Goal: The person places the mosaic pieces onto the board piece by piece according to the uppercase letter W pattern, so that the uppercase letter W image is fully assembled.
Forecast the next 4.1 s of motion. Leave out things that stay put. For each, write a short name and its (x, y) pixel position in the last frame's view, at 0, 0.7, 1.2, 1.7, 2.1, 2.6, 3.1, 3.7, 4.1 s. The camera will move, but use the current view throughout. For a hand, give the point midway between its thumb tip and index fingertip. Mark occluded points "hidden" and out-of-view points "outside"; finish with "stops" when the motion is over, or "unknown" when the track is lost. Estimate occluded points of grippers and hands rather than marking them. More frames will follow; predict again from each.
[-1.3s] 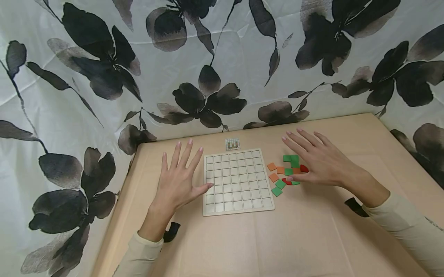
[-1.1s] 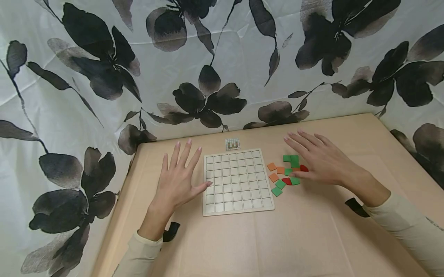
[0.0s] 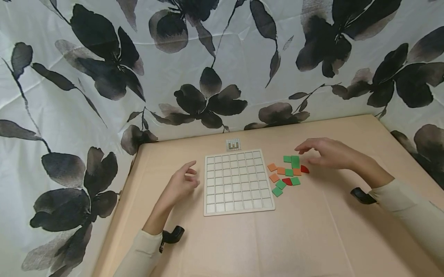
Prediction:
left hand: (195, 172) (202, 176) (204, 178) stops

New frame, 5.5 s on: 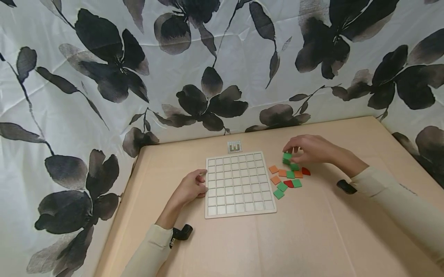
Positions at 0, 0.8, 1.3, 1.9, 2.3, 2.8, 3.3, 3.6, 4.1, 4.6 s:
green square mosaic tile: (287, 156) (276, 159) (267, 161) (261, 166) (257, 168) (253, 170) stops
right hand: (287, 158) (275, 161) (266, 162) (259, 167) (255, 169) (252, 172) (252, 172) (254, 170) (263, 168) (269, 171)

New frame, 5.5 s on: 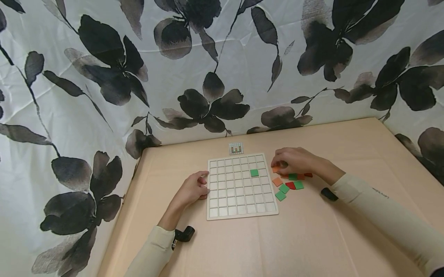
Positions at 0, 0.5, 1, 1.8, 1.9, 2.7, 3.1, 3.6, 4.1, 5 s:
orange square mosaic tile: (275, 169) (277, 167) (277, 165) (276, 165) (276, 166) (276, 166) (274, 167) (270, 169) (266, 171) (261, 176)
right hand: (275, 171) (276, 169) (277, 167) (276, 167) (277, 167) (276, 168) (274, 169) (270, 171) (266, 173) (259, 178)

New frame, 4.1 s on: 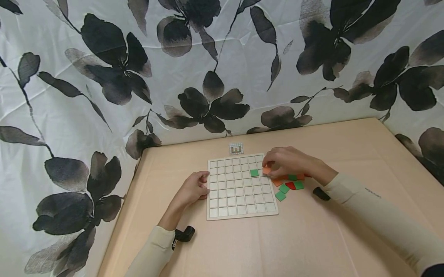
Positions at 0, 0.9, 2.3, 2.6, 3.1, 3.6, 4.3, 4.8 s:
orange square mosaic tile: (266, 171) (261, 175) (255, 184) stops
right hand: (266, 173) (259, 177) (253, 187) (253, 187) (253, 188) (262, 183) (274, 180) (283, 180)

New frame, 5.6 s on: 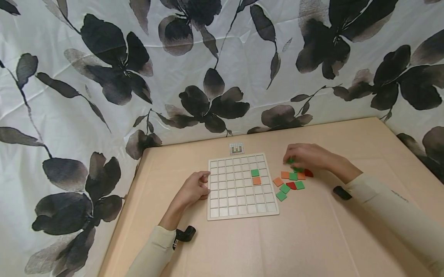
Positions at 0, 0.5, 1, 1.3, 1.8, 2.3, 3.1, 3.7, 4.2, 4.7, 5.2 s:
green square mosaic tile: (290, 162) (289, 162) (289, 163) (289, 163) (288, 163) (287, 162) (283, 164) (278, 168) (273, 171) (268, 175) (266, 177)
right hand: (288, 167) (289, 164) (289, 166) (289, 166) (289, 166) (288, 165) (282, 167) (277, 170) (271, 174) (268, 176) (264, 179)

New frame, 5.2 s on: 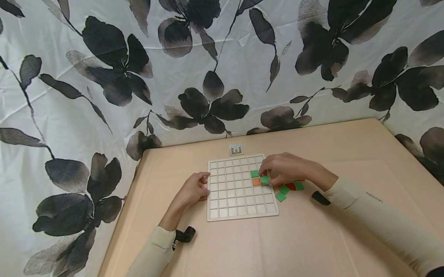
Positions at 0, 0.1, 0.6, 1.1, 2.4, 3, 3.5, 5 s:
green square mosaic tile: (265, 179) (264, 180) (261, 184) (258, 190) (256, 192) (257, 188) stops
red mosaic piece: (291, 187) (291, 187) (291, 187) (291, 187) (291, 187) (291, 187) (291, 187) (288, 178)
right hand: (263, 181) (263, 182) (260, 187) (257, 192) (256, 193) (269, 182) (279, 181) (288, 181)

